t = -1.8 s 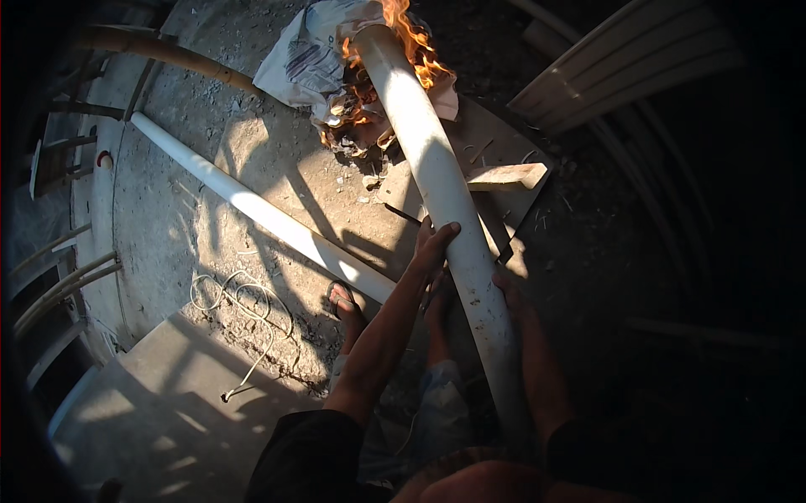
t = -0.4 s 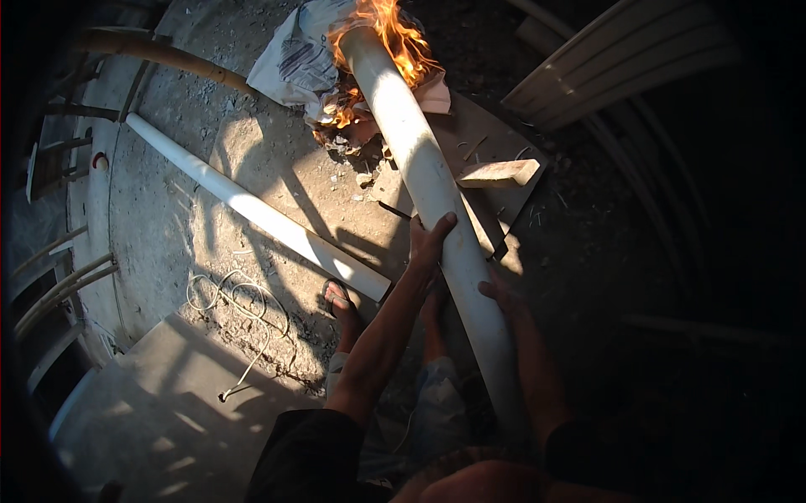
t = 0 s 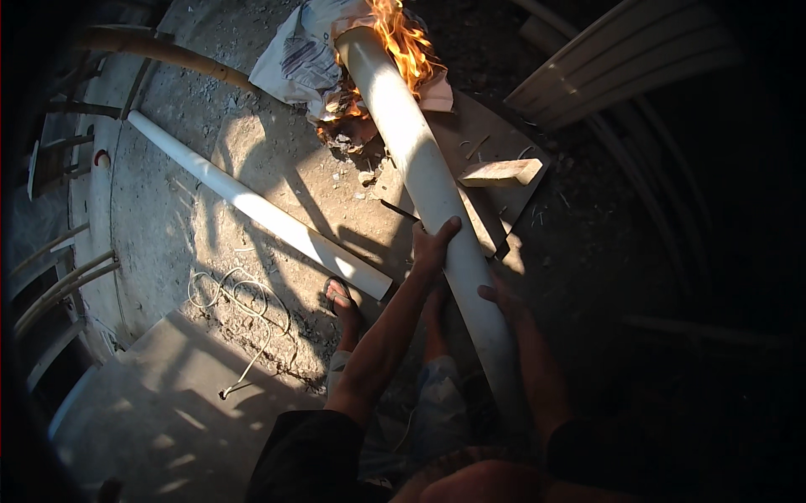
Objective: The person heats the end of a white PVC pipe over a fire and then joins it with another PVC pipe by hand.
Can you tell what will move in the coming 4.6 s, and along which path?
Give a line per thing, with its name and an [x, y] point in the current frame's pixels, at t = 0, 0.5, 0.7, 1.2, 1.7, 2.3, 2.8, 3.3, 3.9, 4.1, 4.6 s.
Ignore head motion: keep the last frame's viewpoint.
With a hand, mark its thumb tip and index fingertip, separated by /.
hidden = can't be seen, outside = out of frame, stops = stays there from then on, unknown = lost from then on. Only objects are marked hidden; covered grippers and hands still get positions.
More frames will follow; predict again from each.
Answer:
white PVC pipe with scorched end: [451, 226] [455, 229] [447, 257] [482, 316] [492, 303] [492, 290] [490, 297] [486, 301] [487, 307] stops
long white PVC pipe: [249, 204] [249, 204] [249, 204] [249, 204] [249, 204] [278, 217] [284, 202] [283, 199] stops
left hand: [453, 221]/[444, 220] [463, 230]/[451, 220] [458, 272]/[453, 257] [329, 326]/[318, 318] [313, 256]/[301, 261] [322, 233]/[316, 235] [325, 213]/[319, 212] [326, 212]/[322, 211] [325, 209]/[306, 218] [327, 210]/[311, 216] [327, 209]/[305, 221]
right hand: [485, 288]/[477, 271] [483, 298]/[482, 270] [474, 327]/[475, 282] [512, 376]/[528, 338] [526, 344]/[535, 317] [526, 327]/[534, 303] [524, 328]/[530, 305] [508, 327]/[511, 301] [513, 337]/[517, 311] [509, 337]/[515, 311] [507, 334]/[513, 309]

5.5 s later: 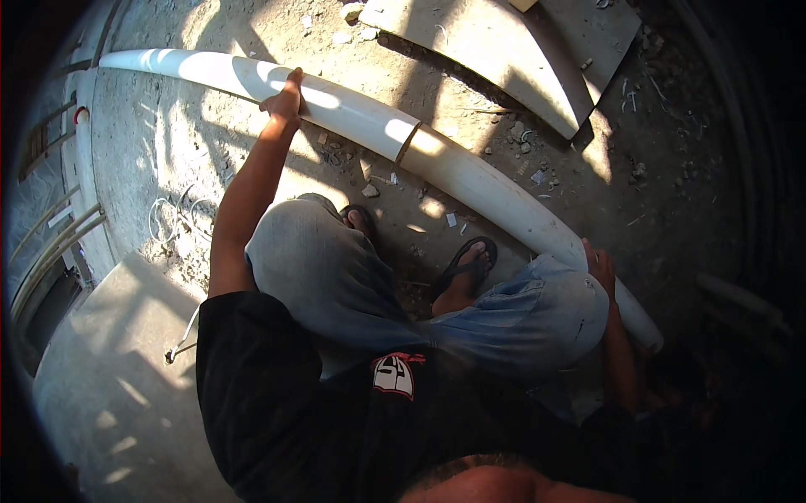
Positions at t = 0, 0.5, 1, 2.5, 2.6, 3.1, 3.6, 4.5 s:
white PVC pipe with scorched end: [539, 228] [538, 230] [537, 230] [549, 238] [555, 241] [547, 234] [549, 229] [547, 224]
long white PVC pipe: [257, 79] [256, 81] [257, 79] [264, 67] [258, 76] [256, 77] [270, 71] [269, 67]
left hand: [299, 70]/[266, 110] [297, 71]/[268, 103] [304, 69]/[266, 109] [299, 63]/[298, 78] [292, 70]/[308, 74] [293, 66]/[295, 73] [306, 63]/[288, 89] [307, 57]/[278, 97]
right hand: [586, 265]/[584, 240] [586, 269]/[586, 245] [582, 277]/[590, 248] [576, 286]/[588, 245] [577, 288]/[591, 241] [577, 287]/[590, 238] [577, 285]/[599, 239] [585, 283]/[601, 247]

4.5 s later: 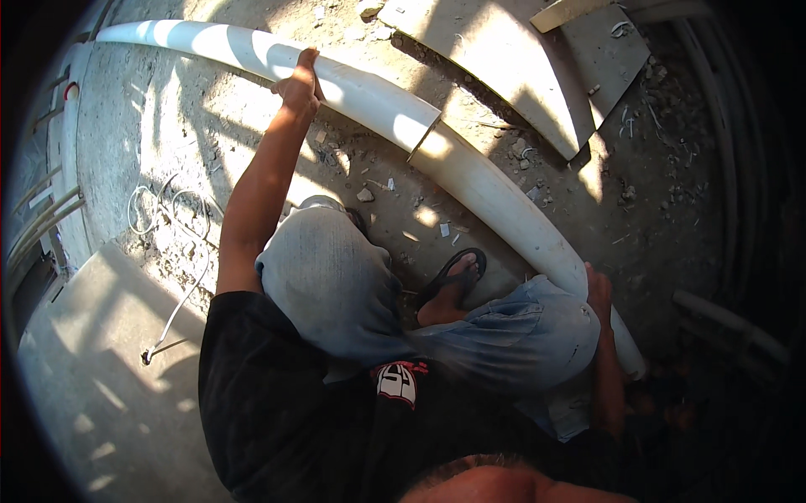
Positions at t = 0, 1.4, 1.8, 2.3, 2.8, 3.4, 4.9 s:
white PVC pipe with scorched end: [536, 239] [539, 236] [537, 237] [535, 237] [542, 233] [543, 231] [551, 219]
left hand: [314, 50]/[276, 90] [320, 46]/[290, 76] [318, 51]/[280, 87] [312, 55]/[273, 97] [318, 53]/[279, 97] [319, 53]/[286, 84] [316, 55]/[300, 66]
right hand: [570, 297]/[589, 263] [569, 295]/[589, 261] [565, 300]/[589, 260] [568, 299]/[591, 255] [570, 297]/[590, 249] [577, 288]/[587, 242] [572, 260]/[577, 206]

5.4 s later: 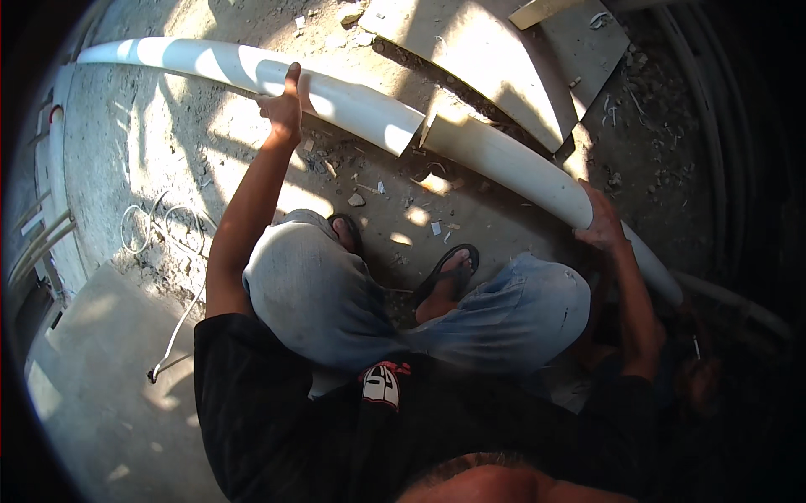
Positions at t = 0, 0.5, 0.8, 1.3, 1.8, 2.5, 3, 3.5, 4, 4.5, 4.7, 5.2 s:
white PVC pipe with scorched end: [559, 194] [576, 198] [516, 176] stops
long white PVC pipe: [256, 70] [247, 59] [243, 66] [255, 60] [270, 57] [276, 54] [276, 55] [271, 57] stops
left hand: [299, 69]/[274, 85] [279, 118]/[312, 61] [294, 107]/[320, 69] [292, 99]/[314, 54] stops
right hand: [580, 233]/[581, 183] [577, 229]/[582, 181] [453, 237]/[473, 219] [314, 89]/[323, 90] [324, 71]/[340, 83] [326, 64]/[339, 82] [329, 66]/[343, 82] [425, 191]/[424, 178] [456, 185]/[452, 168] [363, 114]/[371, 111] [352, 98]/[368, 97] [355, 97]/[375, 98]

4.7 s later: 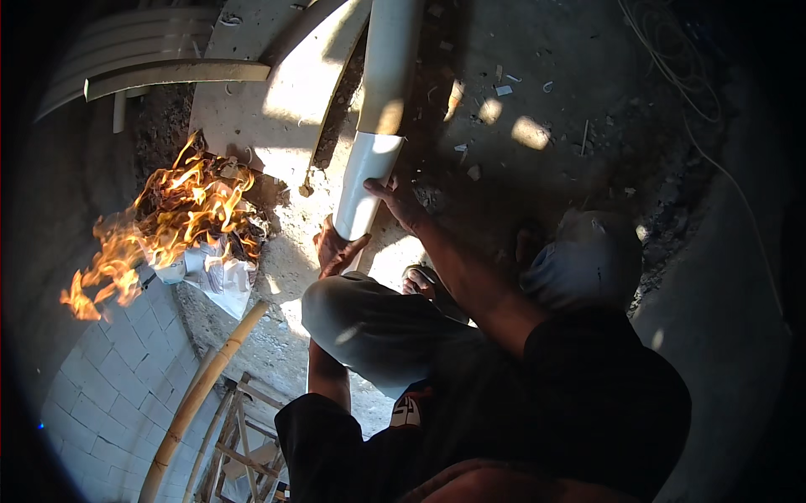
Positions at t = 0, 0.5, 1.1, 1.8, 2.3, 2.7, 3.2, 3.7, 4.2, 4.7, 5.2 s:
right hand: [364, 186]/[368, 171] [362, 184]/[368, 165] [359, 185]/[368, 165] [356, 184]/[367, 165] [397, 145]/[400, 139] [390, 151]/[398, 144] [430, 96]/[423, 102] [372, 174]/[373, 161] [352, 189]/[358, 166] stops

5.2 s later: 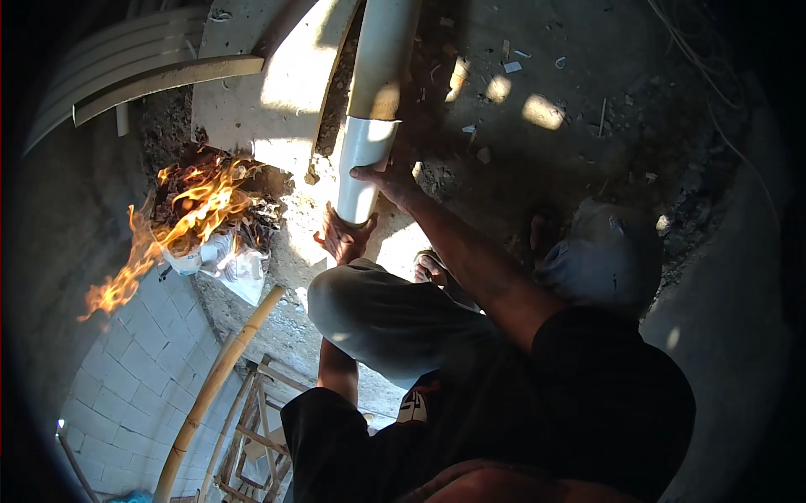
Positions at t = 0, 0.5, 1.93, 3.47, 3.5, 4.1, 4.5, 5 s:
long white PVC pipe: [345, 244] [344, 241] [341, 248] [332, 296] [334, 306] [351, 285] [354, 278] [362, 261]
left hand: [377, 222]/[331, 206] [376, 219]/[329, 204] [366, 234]/[323, 223] [345, 320]/[327, 317] [359, 332]/[335, 333] [367, 312]/[338, 305] [371, 300]/[341, 290] [372, 299]/[346, 286]
right hand: [353, 175]/[364, 147] [350, 173]/[372, 139] [342, 174]/[355, 148] [362, 172]/[371, 157] [362, 171]/[372, 157] [352, 199]/[362, 176] [366, 153]/[379, 134] [363, 189]/[376, 167]

